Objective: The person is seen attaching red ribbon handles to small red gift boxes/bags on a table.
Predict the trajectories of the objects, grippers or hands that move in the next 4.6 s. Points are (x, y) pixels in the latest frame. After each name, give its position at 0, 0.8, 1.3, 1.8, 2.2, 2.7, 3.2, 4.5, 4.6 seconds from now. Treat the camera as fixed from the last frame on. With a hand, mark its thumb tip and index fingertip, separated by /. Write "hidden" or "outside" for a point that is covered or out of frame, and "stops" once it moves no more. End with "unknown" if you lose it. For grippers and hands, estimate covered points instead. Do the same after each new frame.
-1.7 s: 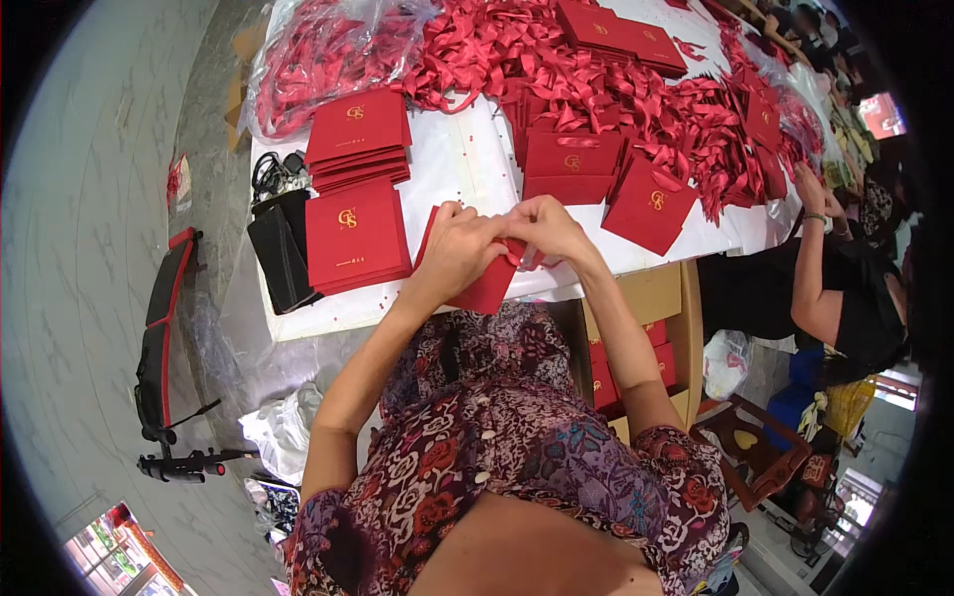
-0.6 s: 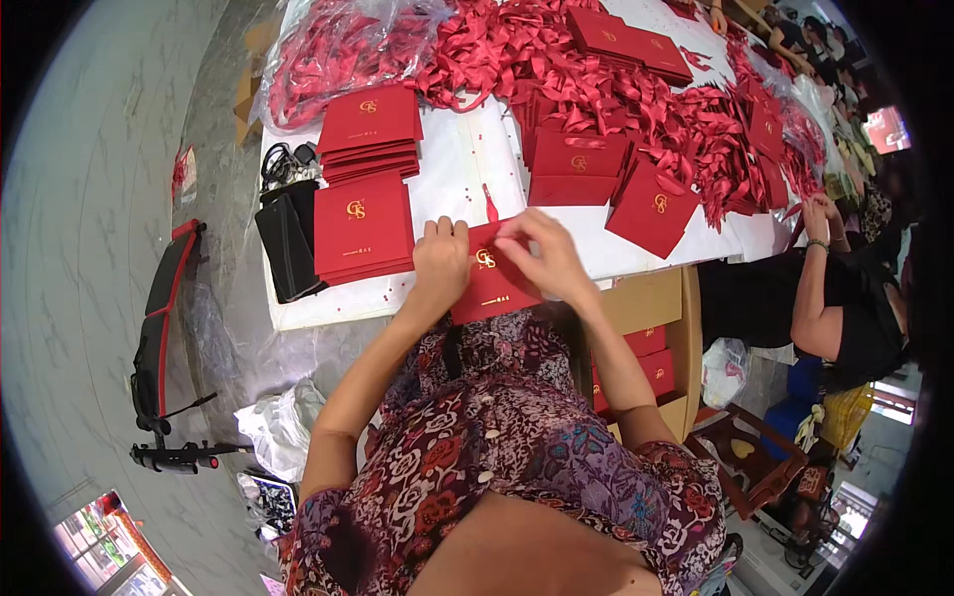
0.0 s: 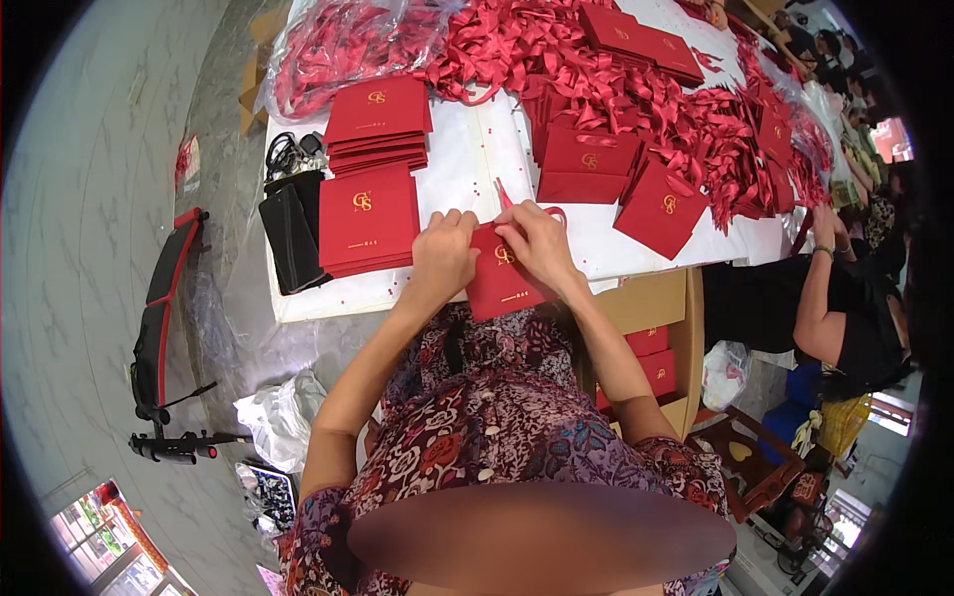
red satin ribbon: (546, 213) (548, 218) (543, 210) (548, 209) (515, 236) (523, 265) (528, 272) (502, 265) (503, 264)
left hand: (476, 250)/(474, 229) (476, 234)/(480, 221) (478, 233)/(485, 222) (485, 231)/(490, 220) (489, 233)/(474, 223) (491, 235)/(486, 223) (490, 243)/(486, 234) (490, 205)/(490, 204) (492, 207)/(492, 205)
right hand: (501, 229)/(504, 221) (496, 239)/(502, 237) (495, 233)/(501, 231) (495, 228)/(499, 226) (506, 215)/(511, 207) (491, 219)/(485, 224) (486, 227)/(484, 236) (505, 194)/(508, 193) (510, 191)/(511, 190)

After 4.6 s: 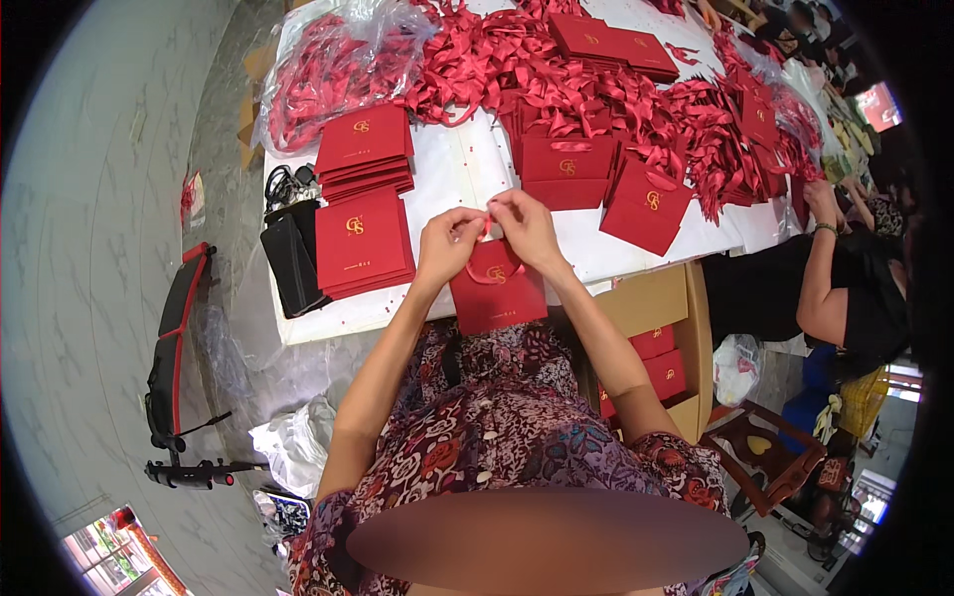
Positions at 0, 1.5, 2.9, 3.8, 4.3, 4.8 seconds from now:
red paper gift bag with gold logo: (496, 288) (480, 266) (483, 273) (486, 277) (473, 272) (490, 280)
red satin ribbon: (493, 277) (452, 187) stops
red satin ribbon: hidden hidden (578, 269) (523, 249) (546, 292) (538, 288)
left hand: (478, 223)/(479, 221) (505, 301)/(493, 255) (490, 249)/(483, 218) (491, 249)/(494, 227) (494, 252)/(506, 246) (507, 255)/(501, 248)
right hand: (492, 205)/(494, 205) (434, 113)/(442, 113) (511, 239)/(511, 232) (506, 235)/(510, 233) (514, 245)/(513, 251) (524, 210)/(528, 213)

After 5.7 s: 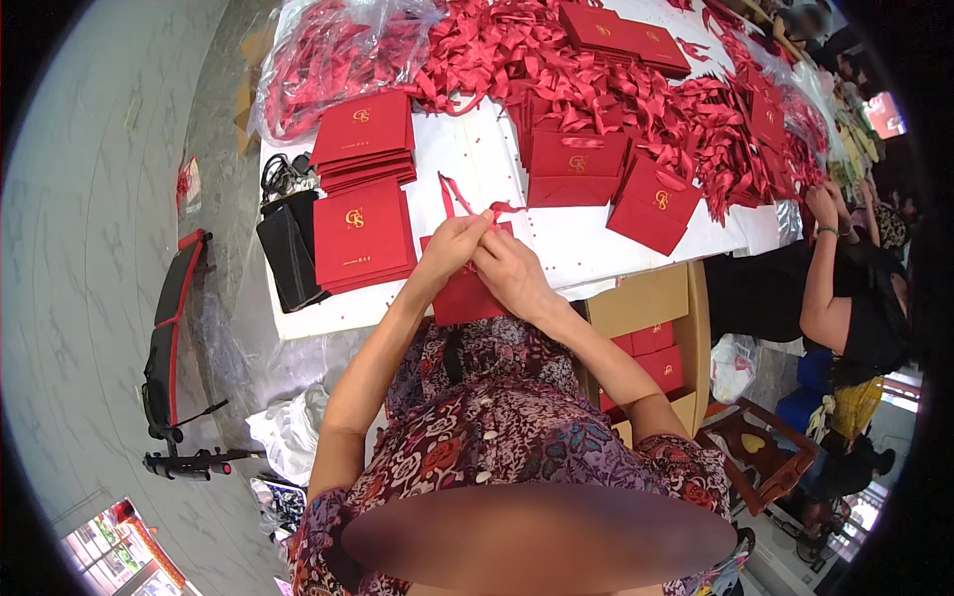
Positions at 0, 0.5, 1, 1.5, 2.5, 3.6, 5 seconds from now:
red paper gift bag with gold logo: (468, 279) (473, 277) (471, 279) (471, 275) (493, 285) (503, 283) (480, 284)
red satin ribbon: (450, 192) (450, 192) (450, 192) (450, 192) (450, 192) (450, 192) (492, 188)
red satin ribbon: (501, 212) (500, 225) (483, 246) (490, 268) (497, 292) (494, 295) (481, 270)
left hand: (490, 214)/(496, 238) (490, 227)/(494, 236) (479, 239)/(481, 234) (443, 255)/(447, 235) (465, 250)/(469, 238) (481, 252)/(474, 240) (470, 228)/(458, 225)
right hand: (484, 262)/(473, 250) (507, 217)/(500, 218) (493, 230)/(490, 225) (507, 235)/(501, 229) (487, 256)/(493, 251) (496, 231)/(496, 230) (495, 223)/(506, 219)

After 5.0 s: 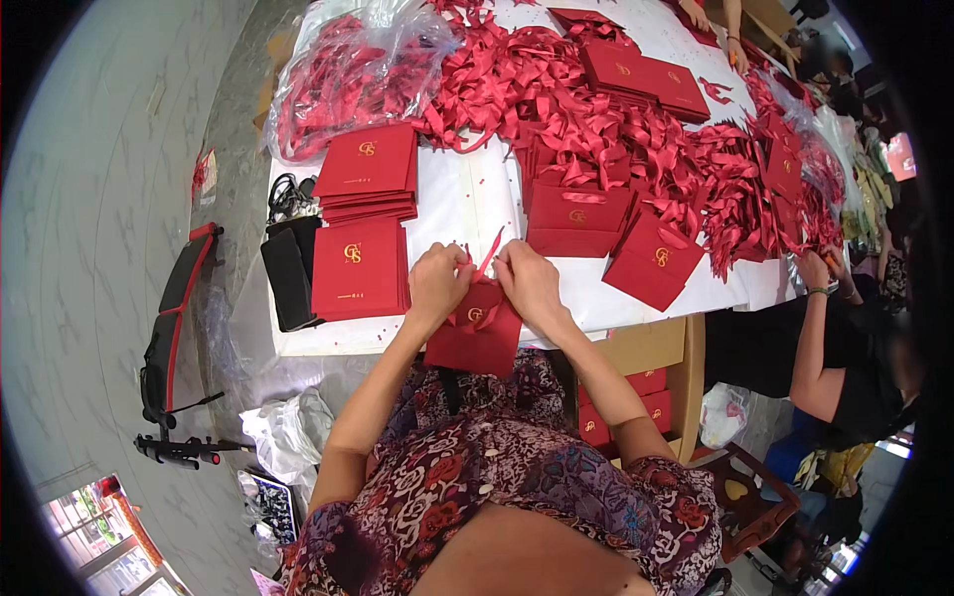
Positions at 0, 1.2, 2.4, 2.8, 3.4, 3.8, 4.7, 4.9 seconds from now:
red paper gift bag with gold logo: (475, 326) (495, 329) (580, 230) stops
red paper gift bag with gold logo: (356, 265) (356, 265) (356, 265) (356, 265) (368, 265) (444, 282) (470, 283) (472, 283)
red satin ribbon: (489, 253) (517, 244) hidden hidden hidden hidden hidden hidden
red satin ribbon: (475, 317) (531, 258) (592, 197) stops
red satin ribbon: hidden hidden hidden hidden hidden (461, 199) (545, 295) (537, 282)
left hand: (473, 266)/(461, 262) (487, 328)/(480, 284) (534, 276)/(532, 233) (440, 269)/(433, 232) (418, 313)/(397, 262) (470, 333)/(472, 283) (487, 277)/(483, 249) (487, 274)/(483, 235)
right hand: (497, 264)/(509, 261) (543, 198)/(543, 192) (585, 249)/(612, 227) (522, 247)/(529, 230) (458, 143)/(466, 138) (492, 243)/(498, 242) (615, 293)/(612, 299) (541, 288)/(535, 282)

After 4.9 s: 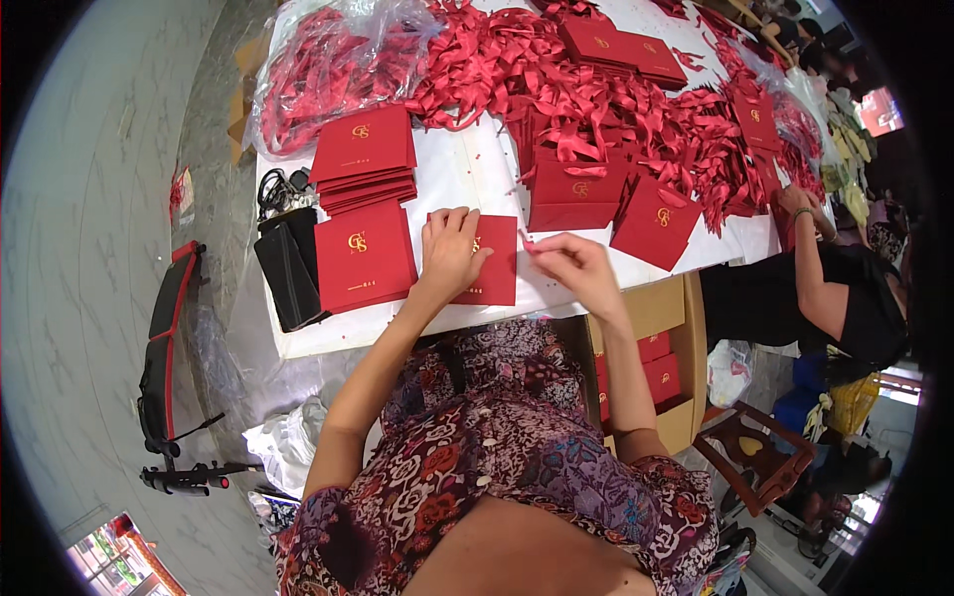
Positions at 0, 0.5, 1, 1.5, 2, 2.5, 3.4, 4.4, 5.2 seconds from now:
red paper gift bag with gold logo: (473, 259) (476, 277) (481, 283) (485, 291) (479, 285) (487, 295) (472, 285) (473, 280) (497, 294)
red satin ribbon: (540, 249) (511, 247) (514, 253) (522, 261) (551, 290) (541, 280) (491, 240) (497, 252) (501, 267)
left hand: (485, 250)/(478, 211) (489, 252)/(488, 228) (494, 254)/(495, 236) (501, 265)/(504, 249) (502, 269)/(510, 259) (517, 279)/(511, 271) (522, 284)/(519, 264) (493, 275)/(493, 275) (478, 277)/(471, 250)
right hand: (544, 255)/(537, 249) (503, 244)/(505, 239) (506, 247)/(513, 242) (515, 250)/(522, 247) (520, 252)/(517, 254) (510, 234)/(509, 237) (496, 253)/(502, 247) (524, 259)/(518, 255) (490, 269)/(498, 264)

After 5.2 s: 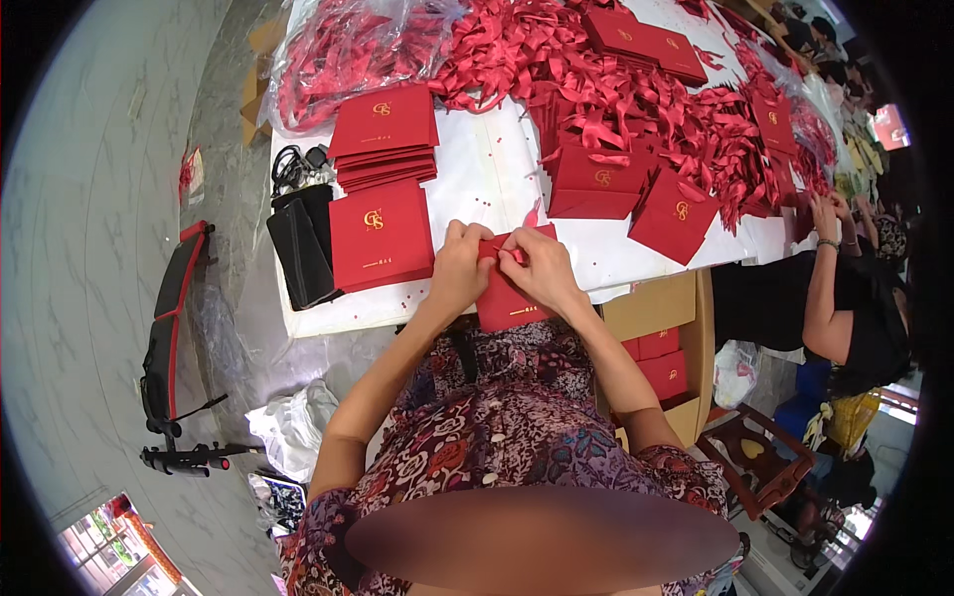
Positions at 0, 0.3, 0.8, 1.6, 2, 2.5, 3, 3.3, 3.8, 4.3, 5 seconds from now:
red paper gift bag with gold logo: (511, 280) (511, 287) (511, 285) (510, 281) (513, 295) (510, 295) (507, 287) (506, 291) (511, 289) (516, 282) (475, 258)
red satin ribbon: (516, 253) (510, 257) (511, 261) (508, 259) (513, 297) (509, 299) (516, 271) (509, 270) (512, 274) (519, 267) (503, 212)
left hand: (492, 262)/(486, 234) (480, 259)/(487, 245) (485, 258)/(493, 249) (494, 249)/(496, 240) (508, 265)/(505, 255) (504, 271)/(512, 265) (497, 243)/(493, 236) (498, 217)/(487, 219) (511, 223)/(510, 222) (514, 228)/(510, 216) (475, 282)/(448, 236)
right hand: (505, 254)/(513, 250) (500, 261)/(508, 260) (498, 263)/(509, 264) (500, 259)/(507, 253) (516, 254)/(515, 253) (507, 254)/(500, 254) (539, 202)/(537, 206) (535, 227)/(553, 233) (524, 226)/(531, 229) (528, 220)/(529, 217) (503, 163)/(496, 169)

